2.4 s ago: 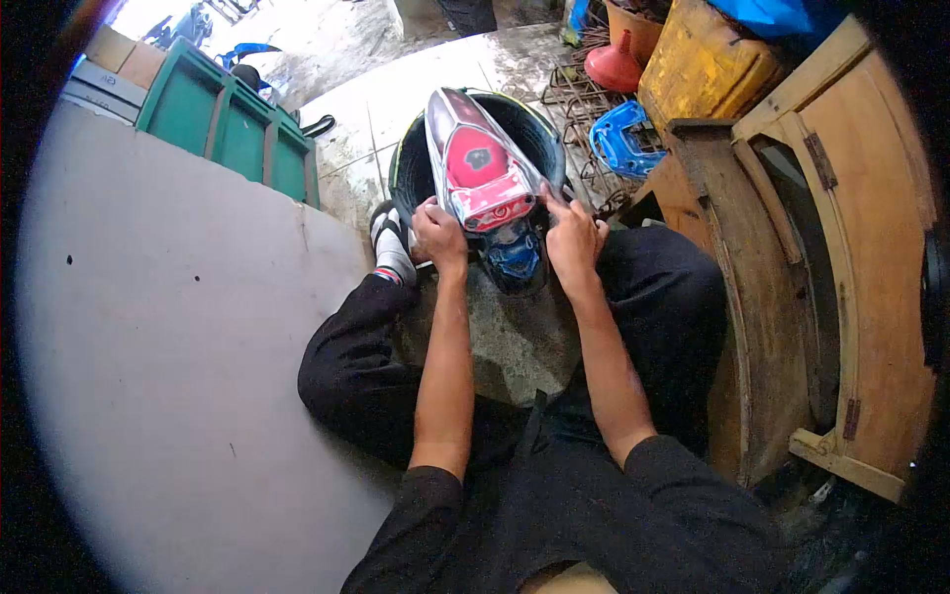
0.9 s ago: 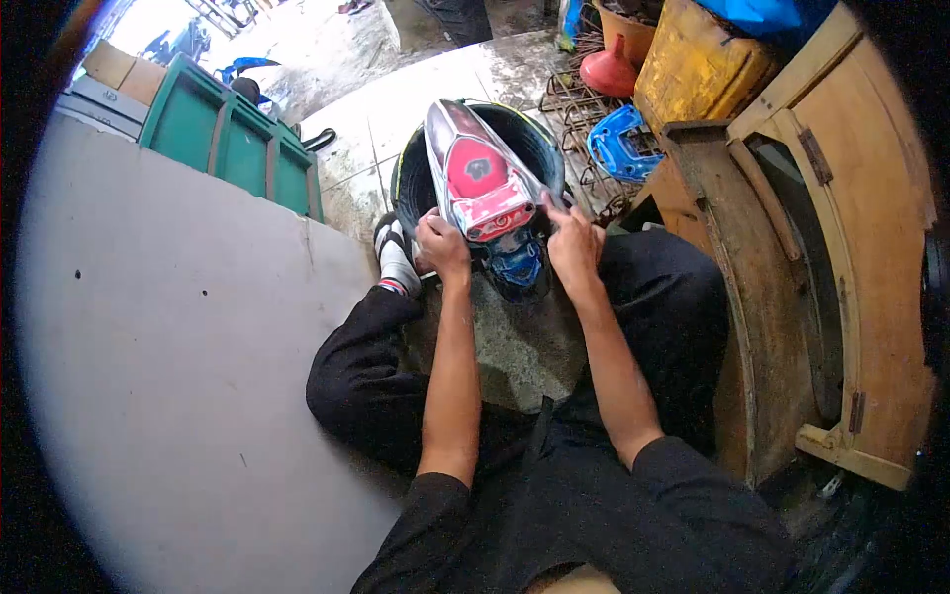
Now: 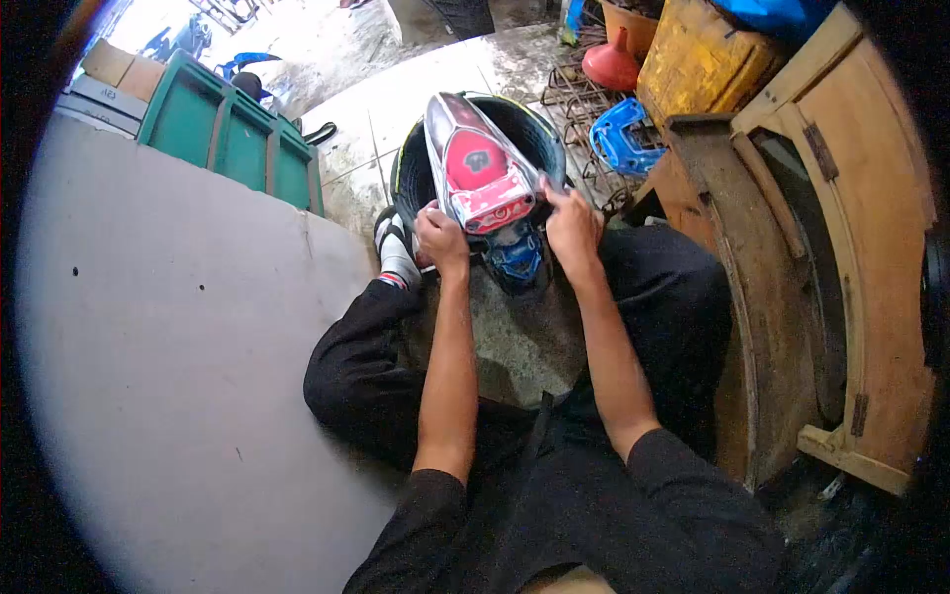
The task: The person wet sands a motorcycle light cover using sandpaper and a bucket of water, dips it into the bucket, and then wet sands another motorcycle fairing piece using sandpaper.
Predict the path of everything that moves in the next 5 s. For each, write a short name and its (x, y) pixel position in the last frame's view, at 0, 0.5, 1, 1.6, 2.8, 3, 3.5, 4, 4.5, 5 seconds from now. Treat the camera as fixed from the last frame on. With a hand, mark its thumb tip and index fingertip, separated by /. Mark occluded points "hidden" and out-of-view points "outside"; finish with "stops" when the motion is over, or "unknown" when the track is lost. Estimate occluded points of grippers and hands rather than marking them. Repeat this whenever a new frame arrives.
red and blue motorcycle tail light fairing: (484, 183) (485, 183) (484, 181) (484, 182) (484, 182) (486, 182) (482, 184) (490, 186) (408, 171) (424, 152)
small reddish sandpaper piece: (545, 184) (543, 174) (546, 195) (539, 182) (547, 202) (559, 203) (571, 197) (569, 220) (612, 199) (552, 166)
left hand: (430, 209)/(434, 204) (430, 209)/(434, 205) (428, 208)/(432, 204) (430, 208)/(434, 204) (429, 208)/(432, 204) (431, 209)/(433, 205) (428, 159)/(457, 160) (416, 149)/(440, 153) (331, 163)/(349, 152) (359, 183)/(384, 183)
right hand: (558, 207)/(543, 183) (558, 196)/(544, 175) (557, 220)/(540, 193) (561, 206)/(542, 180) (562, 231)/(545, 195) (560, 223)/(562, 191) (558, 211)/(575, 189) (562, 239)/(570, 203) (601, 209)/(606, 183) (561, 174)/(562, 174)

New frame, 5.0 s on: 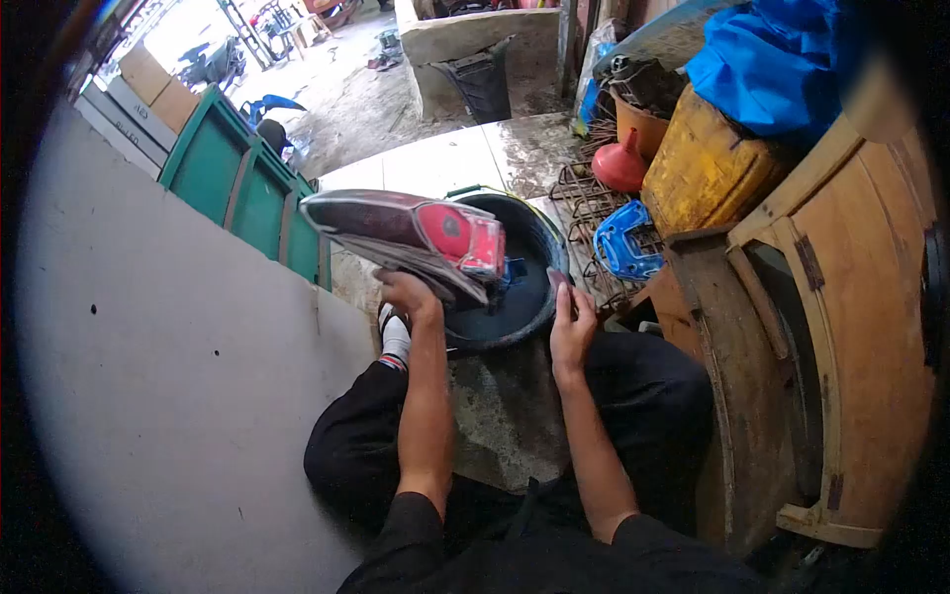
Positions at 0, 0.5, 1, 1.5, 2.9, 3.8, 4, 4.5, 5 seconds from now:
red and blue motorcycle tail light fairing: (438, 248) (466, 258) (455, 259) (453, 256) (447, 258) (442, 258) (439, 257) (443, 249) (437, 260)
small reddish sandpaper piece: (558, 279) (530, 251) hidden hidden (526, 256) (488, 247) (497, 262) hidden hidden
left hand: (374, 272)/(396, 272) (414, 274)/(435, 281) (430, 254)/(414, 266) (424, 260)/(414, 269) (415, 261)/(400, 271) (413, 262)/(406, 270) (412, 262)/(407, 268) (433, 251)/(423, 253) (433, 265)/(427, 263)
right hand: (566, 288)/(566, 286) (533, 248)/(530, 250) (523, 254)/(521, 255) (501, 258)/(500, 267) (526, 259)/(528, 256) (498, 247)/(494, 244) (491, 260)/(494, 249) (531, 251)/(524, 252) (521, 255)/(515, 259)

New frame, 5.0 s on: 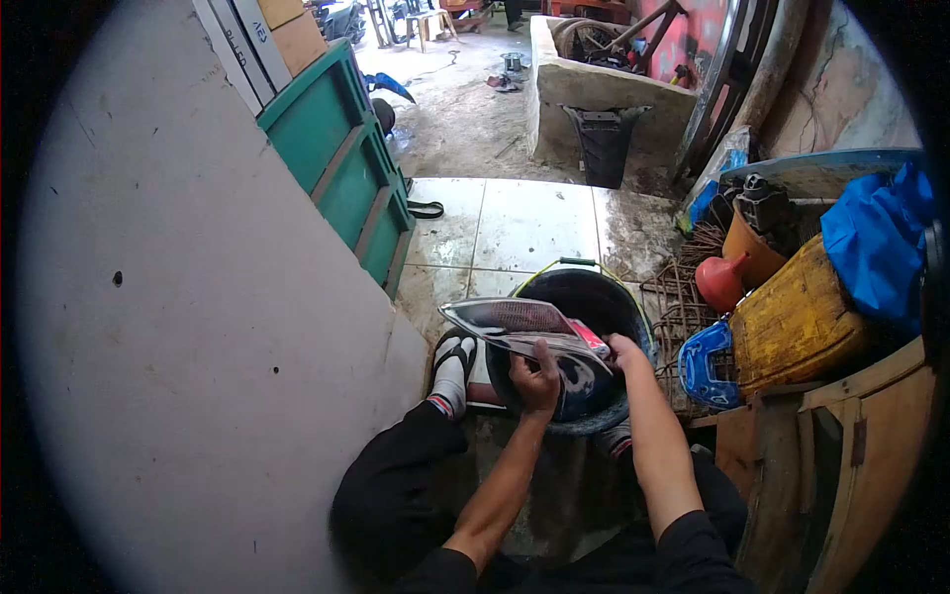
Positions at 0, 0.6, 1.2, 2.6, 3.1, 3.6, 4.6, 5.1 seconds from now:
red and blue motorcycle tail light fairing: (546, 337) (550, 332) (553, 337) (558, 333) (550, 335) (557, 333) (560, 312) (629, 295)
small reddish sandpaper piece: hidden hidden (599, 329) (595, 336) (626, 346) (598, 372) (627, 391) (699, 357)
left hand: (542, 341)/(534, 335) (552, 339)/(538, 330) (549, 338)/(530, 327) (553, 337)/(548, 325) (502, 339)/(502, 324) (506, 356)/(498, 330) (467, 331)/(481, 299) (557, 321)/(563, 302)
right hand: (600, 338)/(593, 340) (591, 336)/(585, 341) (613, 331)/(605, 321) (603, 349)/(602, 342) (634, 356)/(625, 351) (613, 358)/(602, 358) (645, 389)/(631, 383) (707, 372)/(701, 355)

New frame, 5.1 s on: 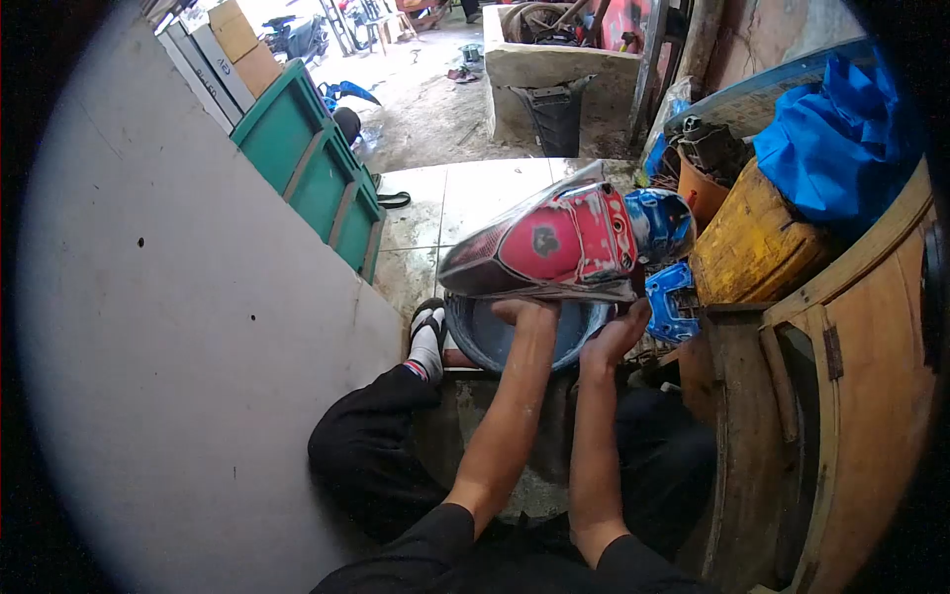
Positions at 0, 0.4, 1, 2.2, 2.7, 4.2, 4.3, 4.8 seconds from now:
red and blue motorcycle tail light fairing: (572, 242) (576, 248) (561, 268) stops
small reddish sandpaper piece: (637, 285) (618, 281) (574, 312) (481, 313) hidden (487, 292) (496, 276) (496, 275)
left hand: (508, 275)/(508, 255) (535, 289)/(533, 268) (507, 289)/(519, 284) (484, 310)/(491, 310) (509, 308)/(513, 311) (488, 285)/(491, 291) (503, 279)/(501, 279) (489, 291)/(494, 297)
right hand: (645, 297)/(642, 284) (631, 296)/(621, 287) (578, 309)/(573, 309) (581, 310)/(594, 310) (578, 310)/(581, 309) (574, 312)/(575, 310) stops

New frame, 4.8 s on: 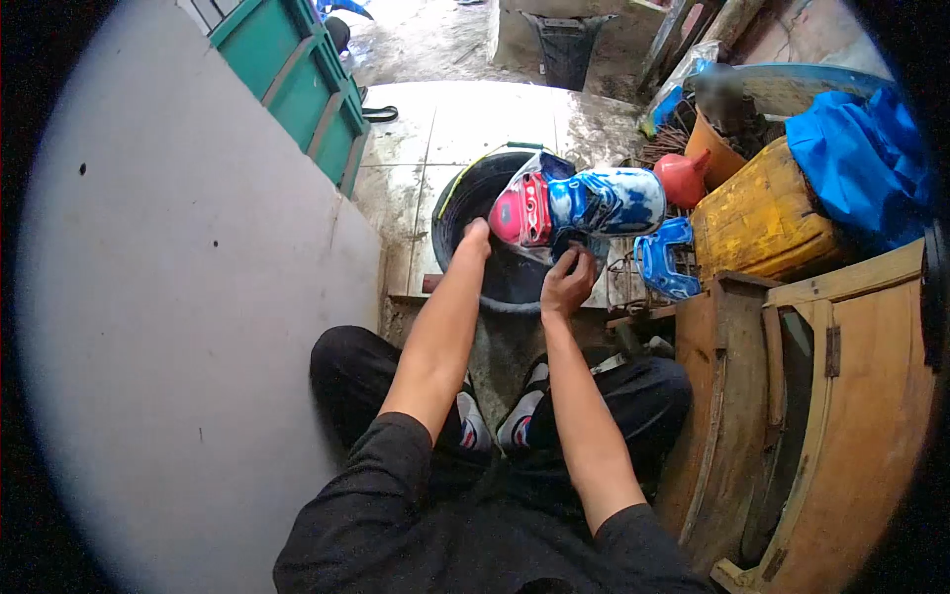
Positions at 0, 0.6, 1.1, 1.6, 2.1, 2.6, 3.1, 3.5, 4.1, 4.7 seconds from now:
red and blue motorcycle tail light fairing: (564, 206) (566, 207) (566, 207) (565, 207) (563, 203) (568, 208) (569, 208) (571, 206) (560, 236) (514, 246)
small reddish sandpaper piece: (491, 199) (490, 198) (486, 199) (505, 228) (526, 261) (525, 228) (524, 191) (522, 159) (508, 217) hidden
left hand: (478, 216)/(482, 222) (488, 200)/(489, 204) (485, 206)/(482, 195) (508, 241)/(515, 237) (513, 250)/(521, 236) (492, 234)/(499, 237) (486, 223)/(491, 217) (520, 170)/(522, 156) (504, 234)/(514, 219) (482, 226)/(484, 220)
right hand: (573, 249)/(574, 245) (576, 249)/(575, 247) (576, 249)/(575, 246) (574, 251)/(574, 249) (573, 249)/(575, 248) (578, 251)/(579, 245) (577, 251)/(578, 246) (580, 251)/(580, 246) (654, 223)/(655, 216) (541, 204)/(554, 213)

